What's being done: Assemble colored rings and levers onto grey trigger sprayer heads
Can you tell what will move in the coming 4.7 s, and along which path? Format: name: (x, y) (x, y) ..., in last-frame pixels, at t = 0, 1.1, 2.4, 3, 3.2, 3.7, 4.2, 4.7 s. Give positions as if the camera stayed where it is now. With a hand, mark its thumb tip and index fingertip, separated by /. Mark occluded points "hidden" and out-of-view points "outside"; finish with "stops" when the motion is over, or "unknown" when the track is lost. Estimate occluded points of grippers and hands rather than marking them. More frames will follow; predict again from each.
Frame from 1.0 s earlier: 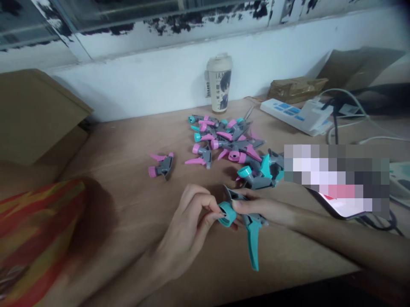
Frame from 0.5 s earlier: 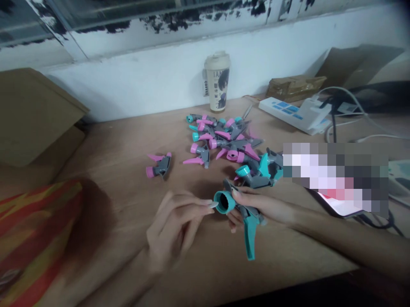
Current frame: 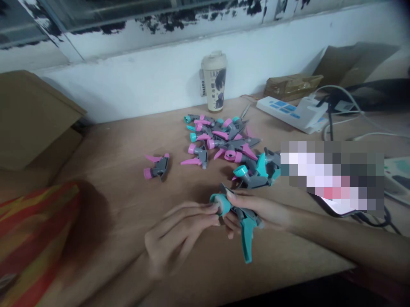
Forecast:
grey sprayer head with teal ring and lever: (238, 214) (239, 219) (246, 215) (247, 216) (255, 221) (244, 223) (239, 228) (236, 230)
small white gasket: (218, 206) hidden (225, 211) (227, 212) (239, 215) (227, 217) hidden hidden
left hand: (212, 225)/(221, 223) (212, 214)/(217, 213) (218, 222)/(226, 213) (223, 226)/(231, 212) (227, 237)/(240, 217) (229, 227)/(227, 209) (227, 229)/(227, 214) (225, 227)/(227, 217)
right hand: (225, 193)/(225, 218) (223, 204)/(221, 219) (223, 192)/(241, 223) (222, 187)/(244, 225) (224, 183)/(251, 226) (219, 190)/(225, 227) (216, 203)/(218, 226) (216, 209)/(217, 226)

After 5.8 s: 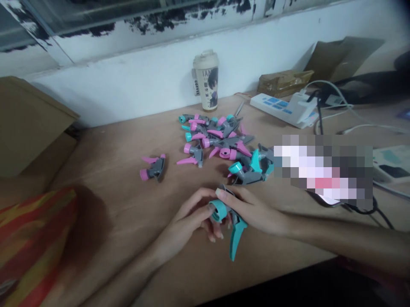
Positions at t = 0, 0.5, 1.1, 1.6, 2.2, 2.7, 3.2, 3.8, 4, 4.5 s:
grey sprayer head with teal ring and lever: (232, 217) (235, 148) (212, 157) stops
grey sprayer head with pink ring and lever: (154, 168) (153, 169) (155, 173) (211, 200) (226, 213) (222, 206) (220, 204) (217, 201) (220, 199) (230, 197)
left hand: (214, 206)/(221, 202) (156, 167)/(153, 161) (160, 169)/(153, 168) (192, 194)/(202, 201) (209, 216)/(211, 212) (207, 211)/(207, 211) (200, 206)/(206, 204) (201, 202)/(203, 208) (187, 194)/(189, 197) (194, 185)/(195, 197)
right hand: (216, 192)/(219, 213) (219, 150)/(233, 153) (204, 198)/(204, 171) (204, 215)/(204, 193) (207, 199)/(207, 204) (204, 202)/(210, 202) (204, 193)/(211, 196) (206, 191)/(216, 196) (212, 186)/(217, 190) (221, 169)/(219, 192)

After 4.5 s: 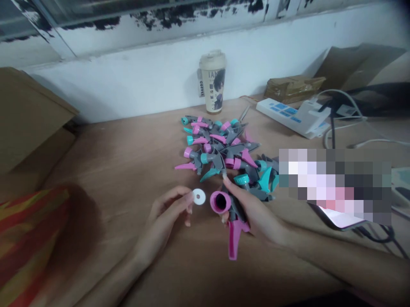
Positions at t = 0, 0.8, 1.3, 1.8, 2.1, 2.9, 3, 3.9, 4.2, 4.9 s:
grey sprayer head with pink ring and lever: (232, 212) (241, 220) (244, 217) (242, 218) (241, 219) (241, 219) (242, 219) (242, 217) (246, 220) (233, 200)
small white gasket: (199, 197) (227, 207) (234, 204) (232, 205) (232, 206) (233, 208) (233, 208) (235, 206) (235, 206) (226, 200)
left hand: (193, 197)/(194, 210) (218, 205)/(218, 215) (229, 199)/(226, 203) (223, 204)/(229, 209) (224, 202)/(225, 211) (226, 205)/(232, 213) (227, 207)/(233, 215) (228, 204)/(228, 210) (234, 219)/(242, 213) (218, 203)/(227, 198)
right hand: (224, 180)/(220, 205) (223, 181)/(224, 217) (222, 180)/(220, 211) (223, 179)/(221, 211) (223, 178)/(222, 214) (222, 179)/(224, 215) (223, 179)/(222, 214) (222, 179)/(218, 210) (225, 177)/(219, 208) (226, 202)/(214, 190)

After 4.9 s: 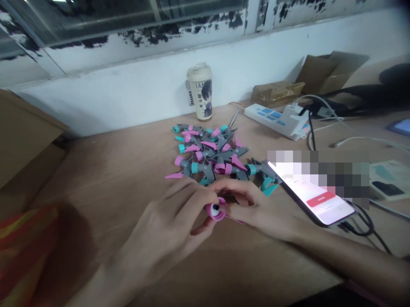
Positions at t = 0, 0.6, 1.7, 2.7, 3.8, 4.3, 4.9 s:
grey sprayer head with pink ring and lever: (221, 208) (214, 200) (156, 202) (128, 198) (46, 223) stops
grey sprayer head with teal ring and lever: hidden hidden hidden hidden hidden (190, 154) (199, 145)
pile of pink, teal and grey sprayer heads: (216, 157) (216, 157) (196, 164) (178, 161) (161, 172) (157, 173) (152, 179)
left hand: (208, 212)/(215, 207) (207, 203)/(218, 192) (164, 203)/(155, 179) (144, 194)/(132, 175) (180, 238)/(182, 206) (153, 210)/(162, 190) (175, 218)/(181, 206)
right hand: (215, 211)/(203, 199) (213, 206)/(202, 193) (211, 212)/(204, 167) (195, 145)/(201, 132) (162, 127)/(167, 129) (170, 140)/(171, 137) (191, 134)/(194, 139)

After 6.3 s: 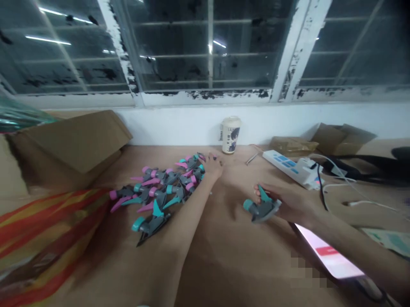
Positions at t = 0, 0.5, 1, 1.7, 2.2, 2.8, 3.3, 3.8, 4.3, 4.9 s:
grey sprayer head with teal ring and lever: (263, 207) (255, 207) (235, 216) (238, 221) (218, 209) (228, 213) (228, 219) (227, 219) (225, 218) (226, 213)
left hand: (226, 162)/(219, 156) (211, 159)/(206, 157) (221, 205)/(222, 201) (231, 221)/(231, 216) (226, 217)/(220, 208) (221, 213)/(222, 201) (223, 220)/(222, 209) (220, 223)/(221, 209) (221, 218)/(221, 209) (218, 216)/(221, 219)
right hand: (257, 179)/(258, 184) (249, 185)/(249, 189) (237, 189)/(230, 199) (237, 193)/(226, 197) (228, 210)/(228, 192) (226, 218)/(218, 202) (227, 222)/(216, 209) (226, 223)/(216, 210) (226, 219)/(215, 206) (229, 219)/(218, 206)

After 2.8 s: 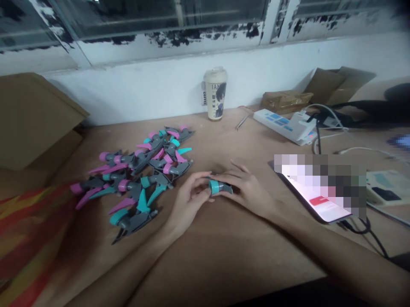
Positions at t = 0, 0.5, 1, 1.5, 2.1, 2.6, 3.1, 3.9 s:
small white gasket: hidden hidden hidden hidden hidden (205, 183) (211, 184) (217, 189)
left hand: (212, 189)/(213, 176) (215, 196)/(213, 184) (212, 199)/(212, 184) (212, 194)/(212, 184) (210, 192)/(212, 194) (200, 185)/(201, 187) (206, 182)/(207, 190) (212, 195)/(214, 191)
right hand: (218, 193)/(208, 177) (220, 196)/(206, 185) (219, 197)/(206, 186) (218, 193)/(205, 182) (222, 192)/(208, 181) (223, 186)/(213, 175) (220, 190)/(218, 177) (219, 195)/(214, 185)

